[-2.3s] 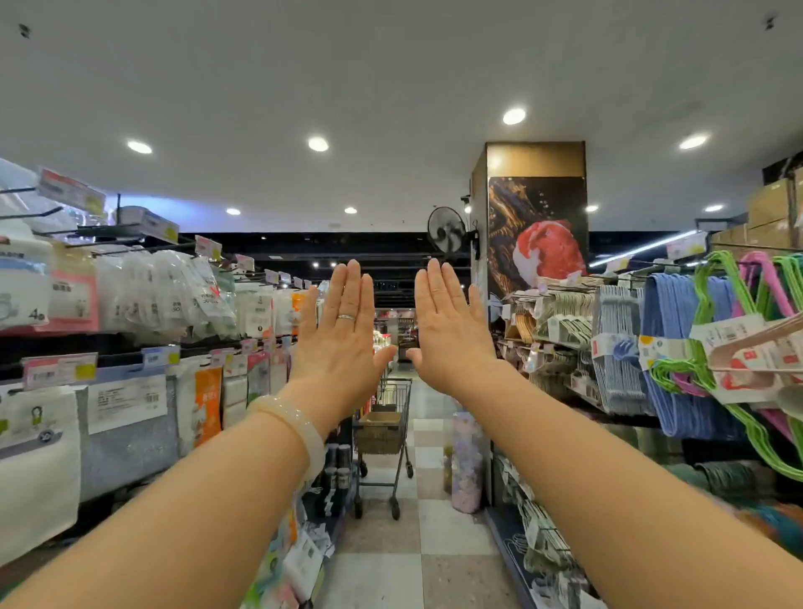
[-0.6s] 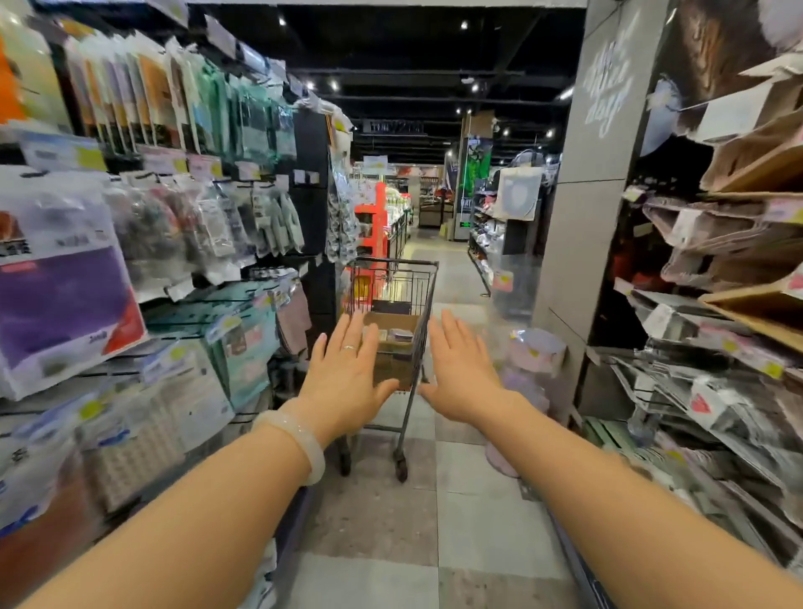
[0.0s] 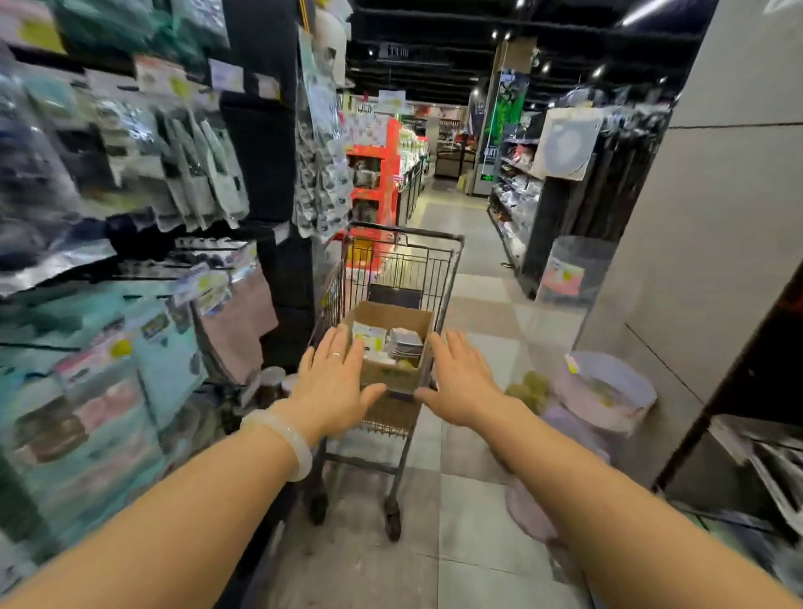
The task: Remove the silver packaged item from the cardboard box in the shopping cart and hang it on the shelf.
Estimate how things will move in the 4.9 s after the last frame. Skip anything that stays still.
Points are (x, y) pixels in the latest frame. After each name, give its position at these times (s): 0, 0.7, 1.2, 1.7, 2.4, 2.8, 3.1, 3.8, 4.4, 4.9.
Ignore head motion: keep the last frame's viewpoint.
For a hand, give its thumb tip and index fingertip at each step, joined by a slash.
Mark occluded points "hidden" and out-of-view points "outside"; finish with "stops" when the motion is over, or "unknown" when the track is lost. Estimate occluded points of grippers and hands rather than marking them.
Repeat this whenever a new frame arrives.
silver scouring pad pack: hidden hidden (380, 352) (379, 366) (385, 288) (387, 266) (366, 261) (44, 261) hidden hidden
left hand: (383, 376)/(359, 326) (389, 306)/(374, 291) (373, 352)/(367, 340) (375, 362)/(371, 360) (386, 283)/(379, 286) (385, 264)/(379, 261) (363, 259)/(357, 253) (46, 250)/outside unknown
right hand: (413, 385)/(429, 322) (410, 310)/(417, 290) (391, 349)/(395, 346) (382, 368)/(388, 364) (389, 290)/(391, 289) (388, 268)/(391, 264) (365, 263)/(365, 257) (55, 267)/(38, 236) unknown

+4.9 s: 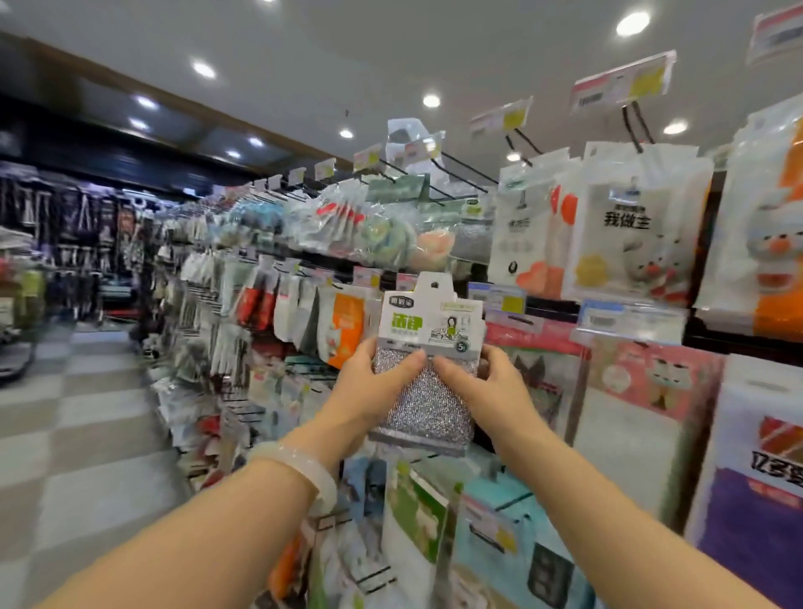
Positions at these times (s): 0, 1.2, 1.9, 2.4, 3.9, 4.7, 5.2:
silver scouring pad pack: (427, 368) (423, 224) (427, 202) (428, 199) (430, 197) (461, 219) hidden
silver scouring pad pack: hidden (365, 251) (366, 245) (374, 246) (381, 237) (378, 234) (401, 226)
left hand: (425, 352)/(413, 336) (353, 230)/(357, 230) (360, 228)/(364, 228) (366, 228)/(374, 228) (374, 217)/(382, 217) (373, 217)/(378, 218) (404, 207)/(412, 205)
right hand: (431, 362)/(451, 345) (411, 211)/(436, 209) (415, 191)/(444, 186) (416, 188)/(445, 173) (421, 186)/(434, 187) (456, 205)/(481, 203) (422, 203)/(419, 186)

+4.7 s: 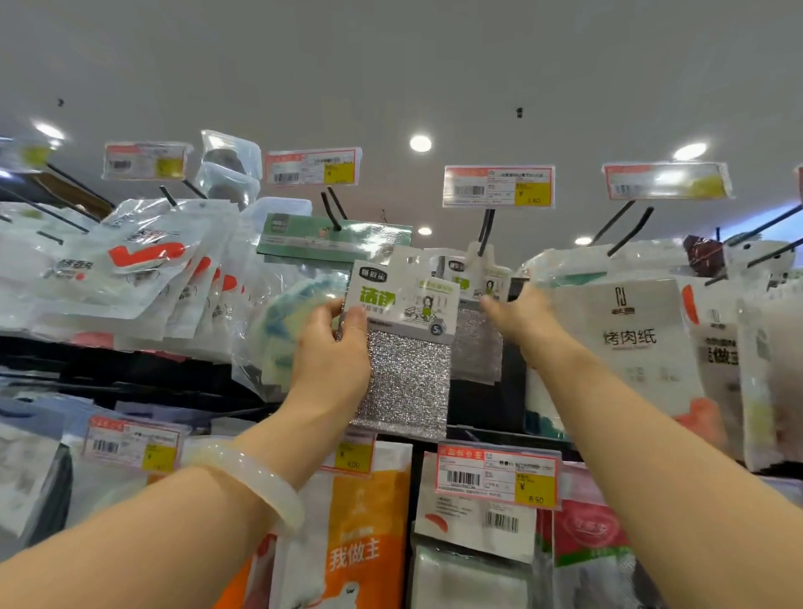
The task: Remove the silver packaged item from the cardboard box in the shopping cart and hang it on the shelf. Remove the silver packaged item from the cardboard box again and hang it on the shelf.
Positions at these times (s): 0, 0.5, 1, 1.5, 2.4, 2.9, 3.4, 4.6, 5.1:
silver scouring pad pack: (401, 345) (483, 332) (482, 304) (479, 283) (467, 305) (479, 309) (463, 311) stops
left hand: (355, 299)/(357, 301) (439, 288)/(433, 282) (443, 260)/(436, 256) (445, 242)/(436, 240) (462, 331)/(452, 276) (490, 357)/(459, 280) outside unknown
right hand: (481, 292)/(505, 292) (501, 287)/(514, 256) (508, 262)/(506, 231) (507, 242)/(505, 207) (463, 318)/(474, 263) (484, 360)/(493, 302) outside unknown

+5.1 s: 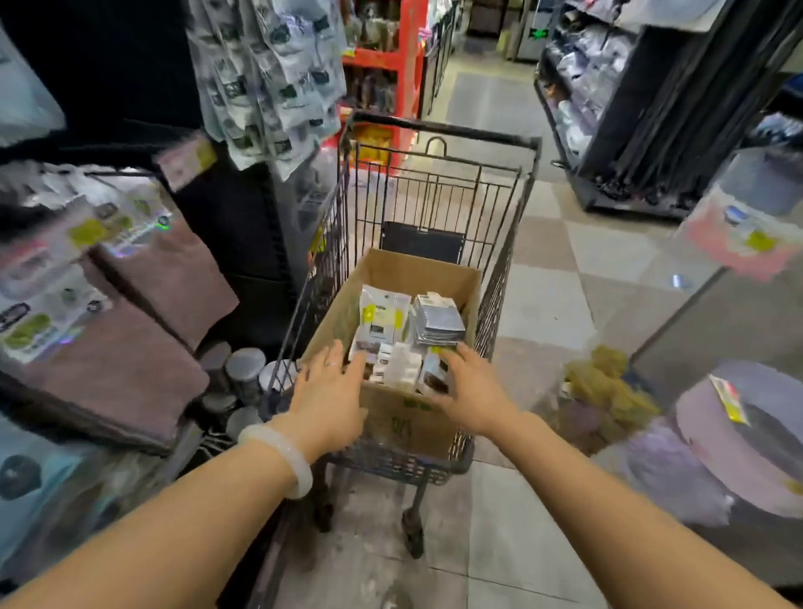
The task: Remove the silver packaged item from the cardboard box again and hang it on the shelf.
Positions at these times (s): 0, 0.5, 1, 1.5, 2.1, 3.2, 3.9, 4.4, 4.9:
silver scouring pad pack: (395, 377) (395, 377) (395, 387) (395, 334) (413, 228) hidden hidden hidden hidden
left hand: (368, 401)/(362, 342) (376, 373)/(372, 347) (389, 382)/(377, 365) (393, 325)/(382, 312) (410, 225)/(393, 217) unknown
right hand: (426, 392)/(439, 345) (404, 380)/(414, 353) (402, 390)/(410, 371) (404, 327)/(417, 313) (417, 223)/(427, 196) unknown

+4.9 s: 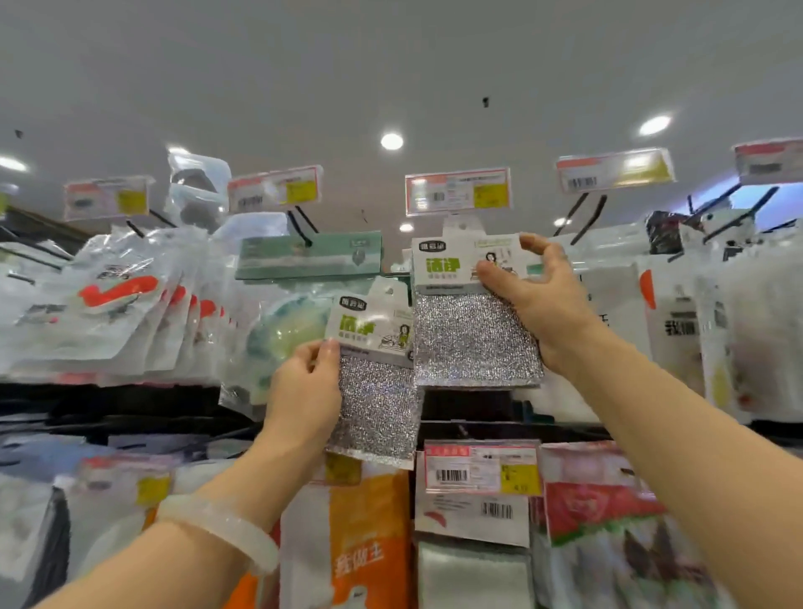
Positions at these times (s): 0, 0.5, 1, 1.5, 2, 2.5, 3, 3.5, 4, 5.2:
silver scouring pad pack: (474, 308) (469, 287) (458, 306) (477, 310) hidden hidden hidden hidden hidden hidden
silver scouring pad pack: (374, 377) (361, 360) (344, 348) (411, 333) (469, 297) (462, 285) (460, 283) (465, 293) (460, 307) (447, 319)
left hand: (327, 333)/(342, 341) (310, 323)/(330, 340) (287, 314)/(307, 329) (356, 297)/(377, 312) (417, 264)/(421, 263) (411, 252)/(418, 266) (409, 252)/(417, 278) (416, 261)/(416, 289) (460, 324)/(422, 261) (548, 398)/(520, 306)
right hand: (474, 270)/(509, 241) (466, 248)/(493, 232) (457, 269)/(484, 255) (474, 285)/(497, 253) (479, 274)/(489, 231) (468, 258)/(477, 212) (466, 261)/(479, 218) (472, 268)/(482, 235) (449, 314)/(471, 251) (556, 393)/(546, 317)

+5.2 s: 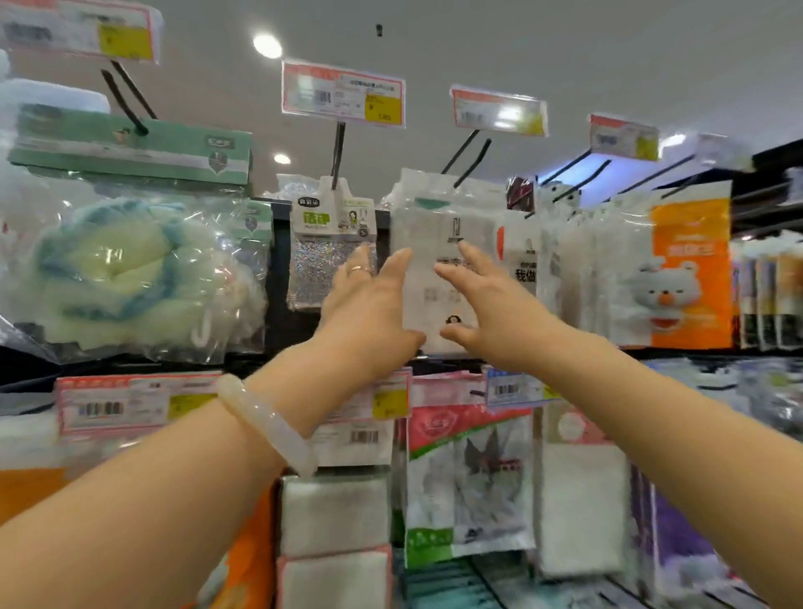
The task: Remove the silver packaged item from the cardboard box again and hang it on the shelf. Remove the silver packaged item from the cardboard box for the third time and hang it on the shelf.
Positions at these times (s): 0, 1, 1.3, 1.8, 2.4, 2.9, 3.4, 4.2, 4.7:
left hand: (427, 331)/(408, 241) outside outside outside outside outside outside outside outside
right hand: (434, 327)/(431, 254) outside outside outside outside outside outside outside outside

